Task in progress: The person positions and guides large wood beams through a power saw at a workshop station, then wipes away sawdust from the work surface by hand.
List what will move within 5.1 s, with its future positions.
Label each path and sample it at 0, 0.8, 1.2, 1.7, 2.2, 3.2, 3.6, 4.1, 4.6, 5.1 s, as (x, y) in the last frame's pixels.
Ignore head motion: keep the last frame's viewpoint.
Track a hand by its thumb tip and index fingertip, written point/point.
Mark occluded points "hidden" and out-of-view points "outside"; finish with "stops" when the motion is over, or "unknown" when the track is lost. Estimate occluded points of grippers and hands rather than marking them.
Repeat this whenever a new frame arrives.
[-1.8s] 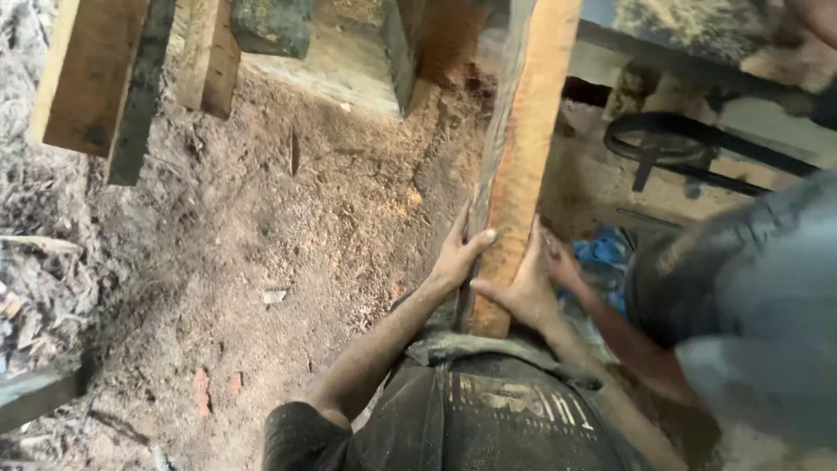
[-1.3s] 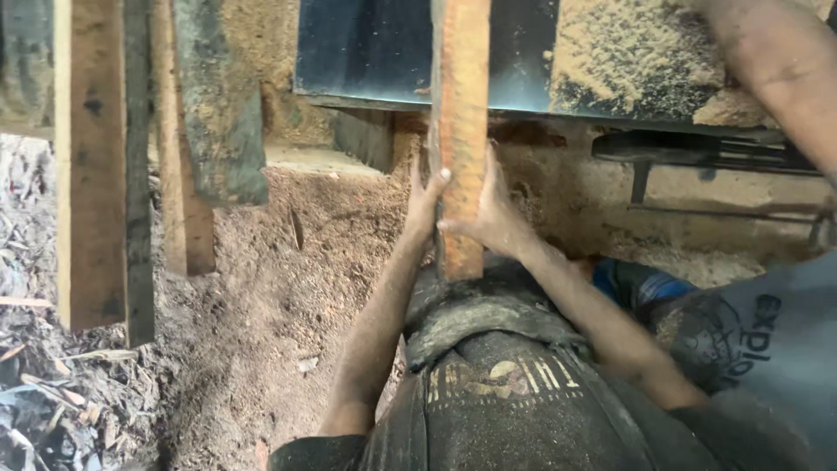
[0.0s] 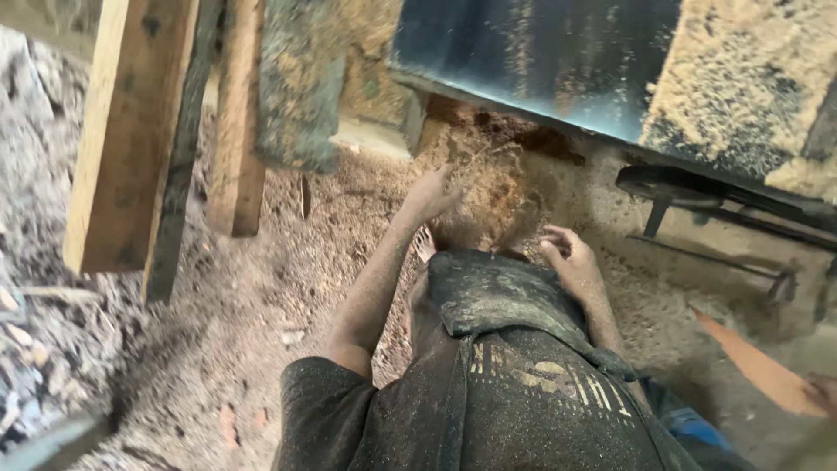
flat pointed scraper blade: (824, 124) (824, 124) (835, 78) (633, 29) (708, 36) outside outside stops
left hand: (464, 192)/(454, 167) (661, 208)/(679, 195) (559, 52)/(547, 15) outside outside (575, 124)/(560, 81) (582, 122)/(566, 77) (590, 117)/(569, 76) (646, 66)/(638, 3) (701, 75)/(714, 36)
right hand: (543, 244)/(545, 228) (702, 187)/(706, 174) (770, 140)/(803, 146) (639, 92)/(639, 82) (702, 81)/(709, 87) (814, 104)/(815, 111) (676, 122)/(701, 99) (703, 116)/(709, 103) (708, 95)/(714, 82) (712, 97)/(717, 89)

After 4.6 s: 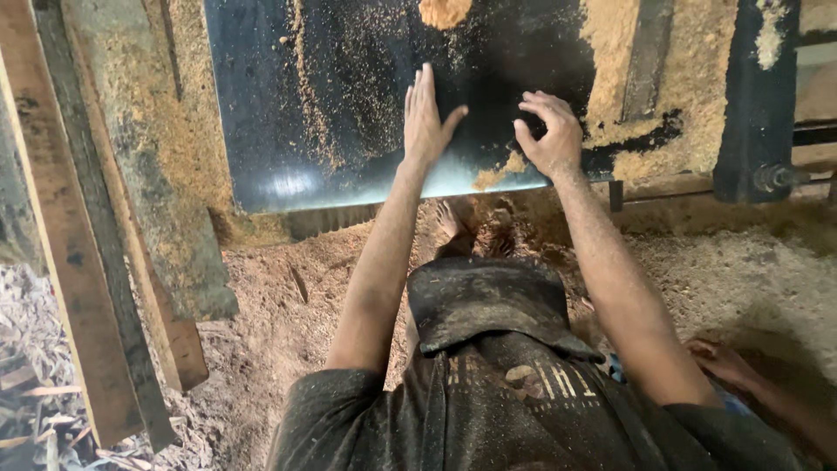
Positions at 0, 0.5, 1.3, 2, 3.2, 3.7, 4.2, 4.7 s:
long wooden beam: hidden hidden outside (438, 23) (441, 104) (447, 139) (452, 166) (451, 189)
left hand: (465, 109)/(422, 66) (515, 99)/(508, 60) (456, 98)/(414, 45) outside (460, 83)/(402, 37) (468, 123)/(411, 80) (472, 161)/(406, 113) (477, 203)/(409, 155)
right hand: (520, 121)/(523, 106) (525, 121)/(528, 111) (518, 114)/(523, 104) (437, 32)/outside (447, 131)/(470, 82) (453, 164)/(472, 116) (455, 201)/(478, 150) (500, 180)/(468, 193)

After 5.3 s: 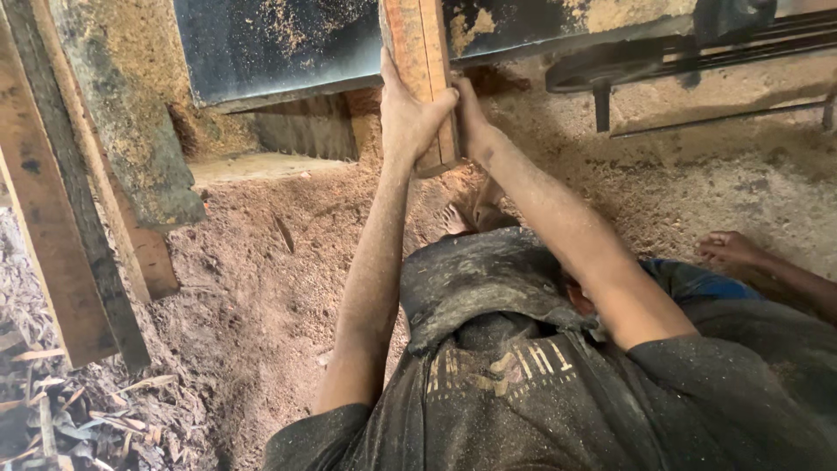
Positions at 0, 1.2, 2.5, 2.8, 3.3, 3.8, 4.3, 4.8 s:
long wooden beam: (420, 81) (422, 115) (434, 220) (439, 243) (443, 282) (447, 317) (451, 345) (456, 370)
left hand: (446, 93)/(374, 48) (406, 109)/(412, 99) (419, 231)/(435, 204) (424, 255)/(438, 227) (431, 300)/(432, 260) (433, 336)/(438, 292) (439, 363)/(442, 317) (443, 397)/(470, 364)
right hand: (453, 72)/(415, 93) (461, 119)/(416, 127) (471, 220)/(431, 216) (476, 243)/(437, 235) (480, 282)/(441, 271) (483, 317)/(445, 299) (487, 346)/(451, 321) (490, 364)/(452, 347)

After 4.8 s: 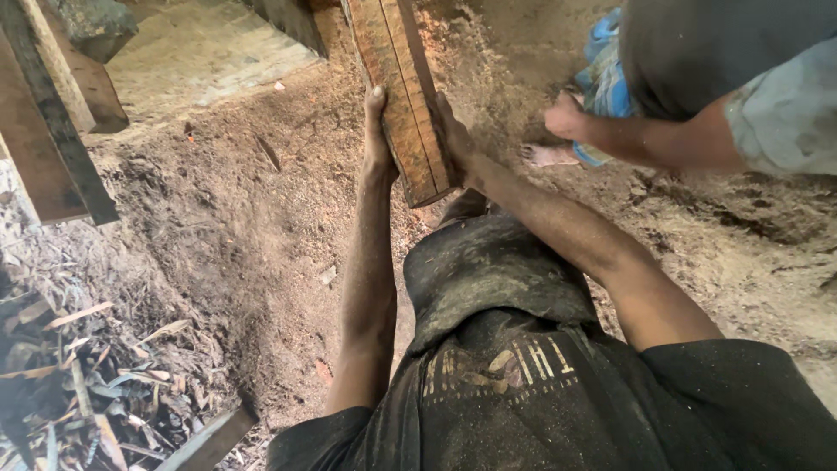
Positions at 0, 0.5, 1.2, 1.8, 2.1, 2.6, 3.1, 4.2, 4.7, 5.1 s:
long wooden beam: (402, 101) (404, 119) (410, 147) (414, 177) (425, 197) (437, 221) (449, 259) (471, 326) (532, 365) (526, 314)
thin sawn wooden plank: hidden hidden hidden hidden hidden hidden hidden hidden (571, 282) (729, 265)
left hand: (376, 92)/(417, 93) (381, 121)/(412, 110) (390, 163)/(414, 154) (397, 196)/(430, 187) (405, 217)/(437, 204) (420, 239)/(438, 216) (434, 279)/(438, 242) (468, 366)/(463, 321) (552, 433)/(514, 372) (545, 384)/(505, 338)
right hand: (440, 96)/(405, 106) (446, 118)/(413, 131) (460, 155)/(432, 156) (467, 182)/(433, 195) (473, 197)/(448, 223) (486, 223)/(454, 212) (497, 255)/(455, 250) (516, 323)/(484, 317) (618, 356)/(597, 346) (687, 377)/(680, 356)

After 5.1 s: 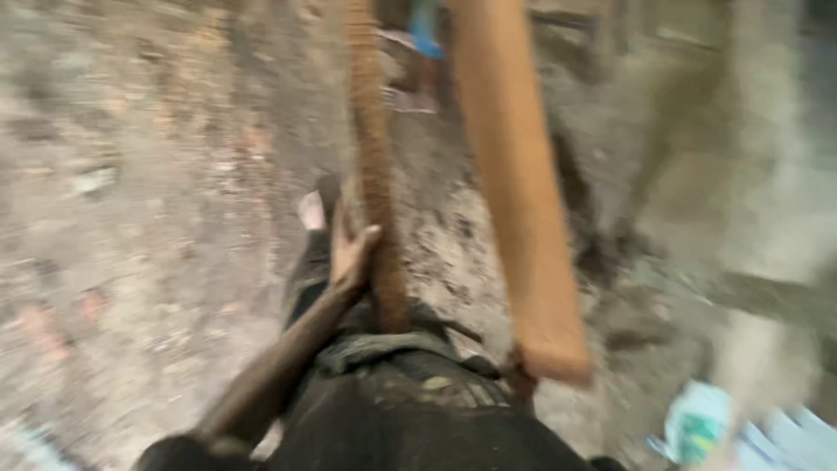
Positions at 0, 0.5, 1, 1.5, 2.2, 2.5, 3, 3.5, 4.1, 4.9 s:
long wooden beam: (373, 164) outside outside outside hidden hidden hidden hidden hidden hidden
thin sawn wooden plank: (521, 190) outside outside outside hidden hidden hidden hidden hidden hidden
left hand: (376, 231)/(342, 198) (334, 10)/(304, 4) outside outside outside outside outside outside outside outside
right hand: (481, 273)/(476, 269) (329, 90)/(343, 30) outside outside outside outside outside outside outside outside

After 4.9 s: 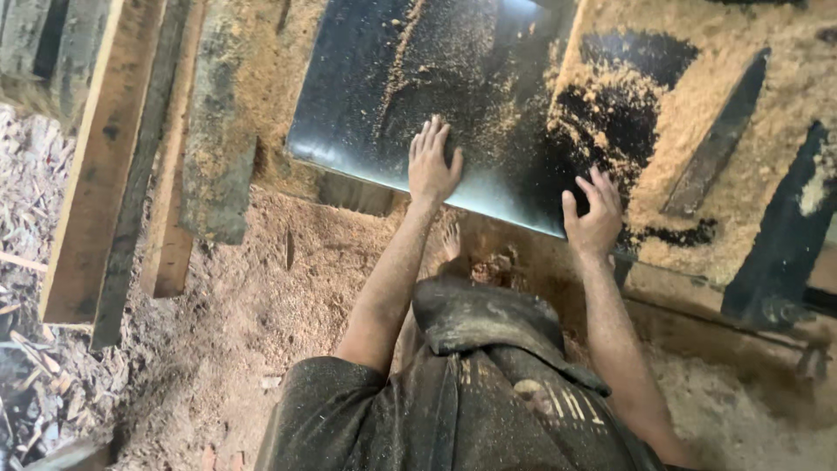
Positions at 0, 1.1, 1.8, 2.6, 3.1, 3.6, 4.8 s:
left hand: (457, 150)/(443, 123) (527, 136)/(514, 101) (515, 163)/(509, 128) (509, 175)/(504, 144) (508, 179)/(502, 149) (548, 192)/(545, 156) (551, 195)/(549, 160)
right hand: (568, 193)/(580, 180) (565, 154)/(583, 135) (558, 169)/(574, 149) (553, 182)/(567, 161) (551, 193)/(562, 171) (773, 122)/(769, 117) outside

